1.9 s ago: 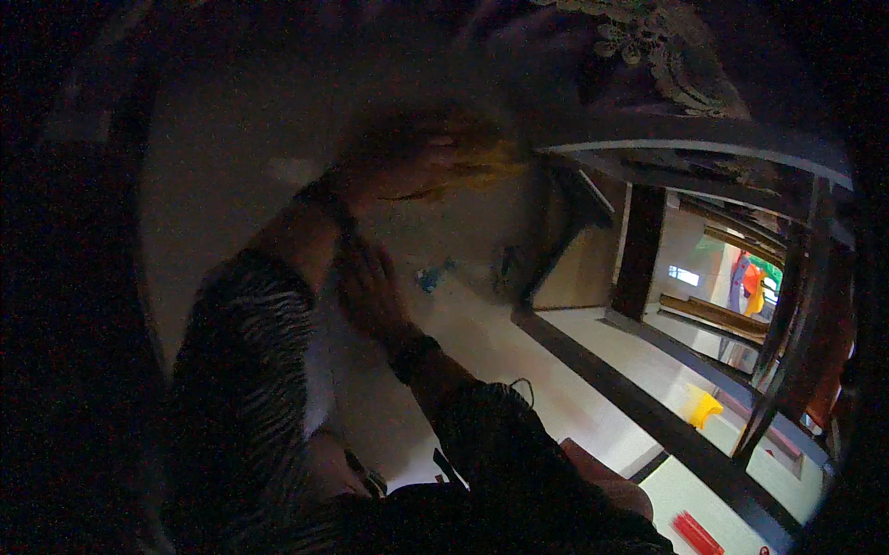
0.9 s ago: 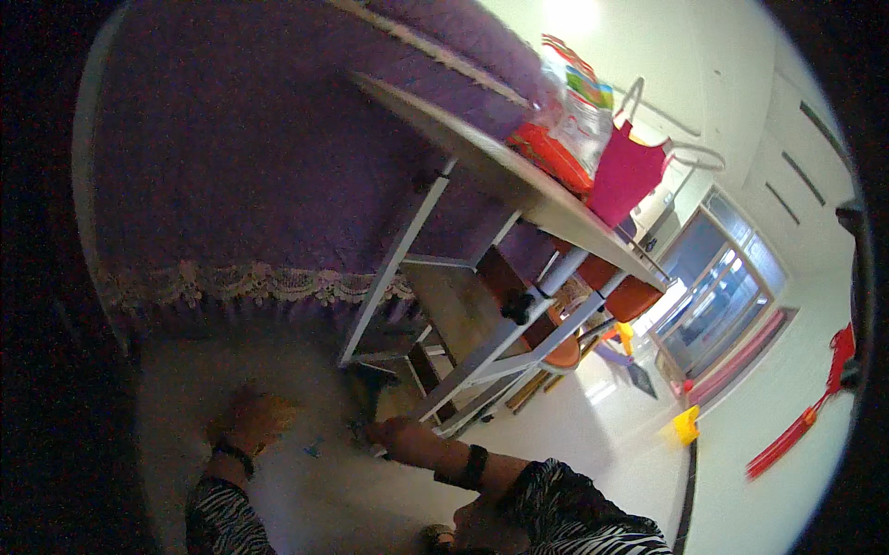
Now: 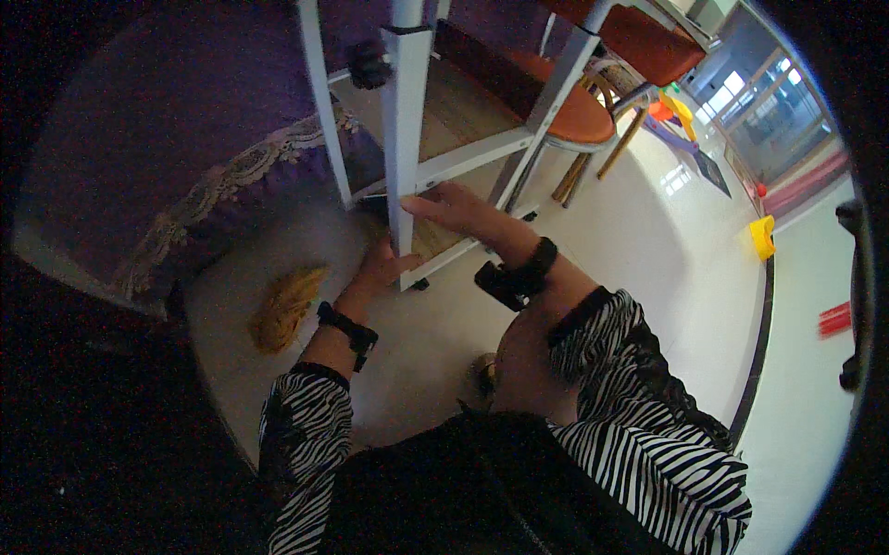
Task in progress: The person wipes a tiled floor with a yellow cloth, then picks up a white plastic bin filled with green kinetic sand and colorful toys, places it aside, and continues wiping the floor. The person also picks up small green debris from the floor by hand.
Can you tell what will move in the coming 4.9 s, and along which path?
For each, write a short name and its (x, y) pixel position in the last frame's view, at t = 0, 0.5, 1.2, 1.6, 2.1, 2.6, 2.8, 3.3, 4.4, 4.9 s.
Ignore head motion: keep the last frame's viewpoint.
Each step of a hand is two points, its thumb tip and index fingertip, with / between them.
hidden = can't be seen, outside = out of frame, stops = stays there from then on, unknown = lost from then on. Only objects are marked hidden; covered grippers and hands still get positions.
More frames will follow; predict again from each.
wooden table with white metal frame: (444, 104) (441, 101) (455, 80) (456, 83) (434, 100) (436, 104) (450, 109) (452, 113) (486, 130) (434, 134)
left hand: (415, 263)/(406, 230) (411, 234)/(385, 213) (492, 239)/(482, 227) (514, 254)/(500, 229) (405, 215)/(401, 206) (370, 184)/(348, 158) (382, 179)/(365, 155) (402, 175)/(385, 165) (490, 266)/(486, 246) (375, 252)/(375, 232)
right hand: (400, 211)/(407, 202) (367, 221)/(373, 205) (460, 194)/(463, 192) (489, 204)/(487, 198) (488, 223)/(484, 215) (491, 238)/(482, 227) (490, 233)/(492, 230) (527, 219)/(533, 215) (652, 236)/(653, 229) (590, 284)/(591, 278)

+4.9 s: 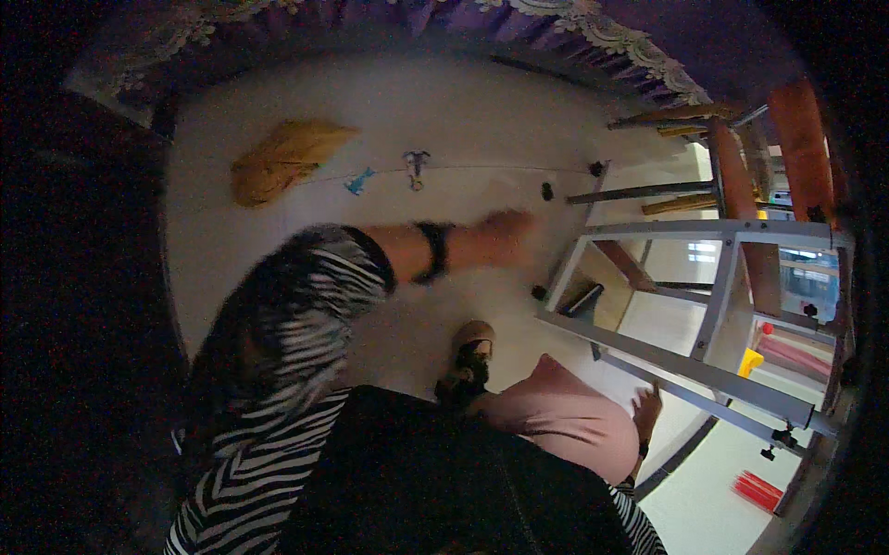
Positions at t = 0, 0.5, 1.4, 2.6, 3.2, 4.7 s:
yellow cloth: (285, 160) (291, 152) (386, 136) (446, 104) (461, 127) (492, 181)
left hand: (526, 261)/(534, 230) (263, 170)/(256, 155) (359, 145)/(349, 128) (287, 217)/(270, 194) (267, 234)/(248, 214) (265, 176)/(253, 153)
right hand: (653, 391)/(652, 380) (541, 336)/(527, 326) (383, 142)/(384, 130) (430, 98)/(447, 74) (433, 132)/(447, 107) (506, 179)/(516, 174)

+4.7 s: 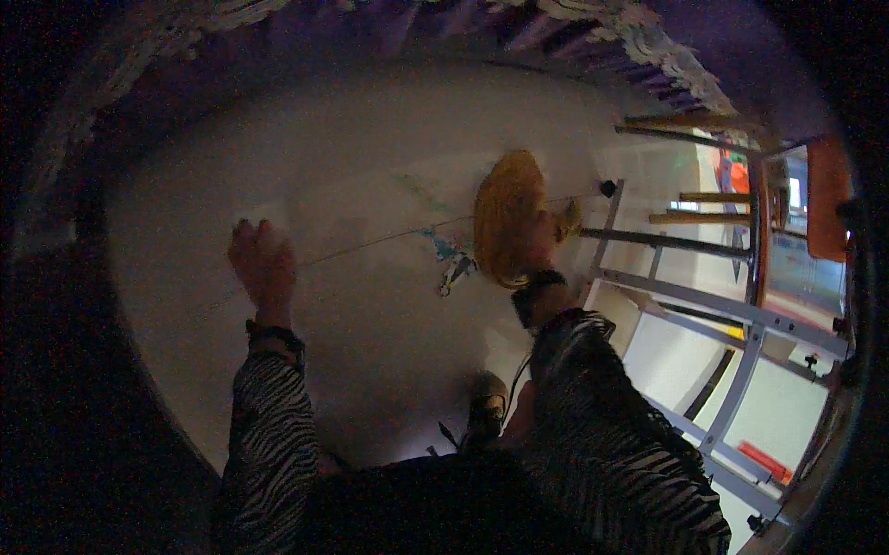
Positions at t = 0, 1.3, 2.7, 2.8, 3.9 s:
yellow cloth: (511, 215) (473, 190) (449, 192) (444, 180) (554, 92)
left hand: (281, 240)/(262, 218) (293, 173)/(275, 158) (333, 157)/(318, 135) (341, 152)/(326, 130) (352, 189)/(342, 157)
right hand: (525, 211)/(534, 202) (488, 173)/(484, 161) (448, 202)/(462, 168) (450, 197)/(466, 158) (557, 99)/(563, 82)

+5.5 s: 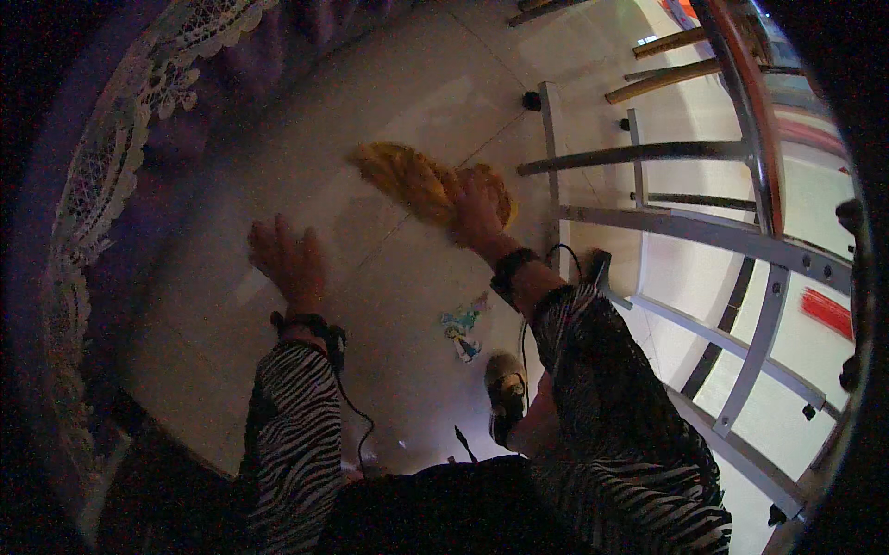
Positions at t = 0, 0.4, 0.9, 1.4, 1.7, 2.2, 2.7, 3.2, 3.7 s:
yellow cloth: (428, 187) (426, 290) (491, 192) (442, 294) (421, 373) (431, 235) (363, 332) (398, 365) (294, 391)
left hand: (308, 233)/(277, 216) (303, 217)/(272, 202) (273, 280)/(269, 257) (285, 325)/(273, 303) (304, 326)/(291, 306) (289, 351)/(271, 323) (275, 353)/(263, 330) (286, 446)/(278, 432) (302, 491)/(296, 478)
right hand: (445, 214)/(443, 174) (451, 316)/(437, 288) (511, 205)/(510, 186) (458, 325)/(440, 304) (440, 377)/(417, 366) (440, 245)/(432, 212) (369, 335)/(349, 318) (401, 363)/(383, 341) (293, 396)/(273, 384)

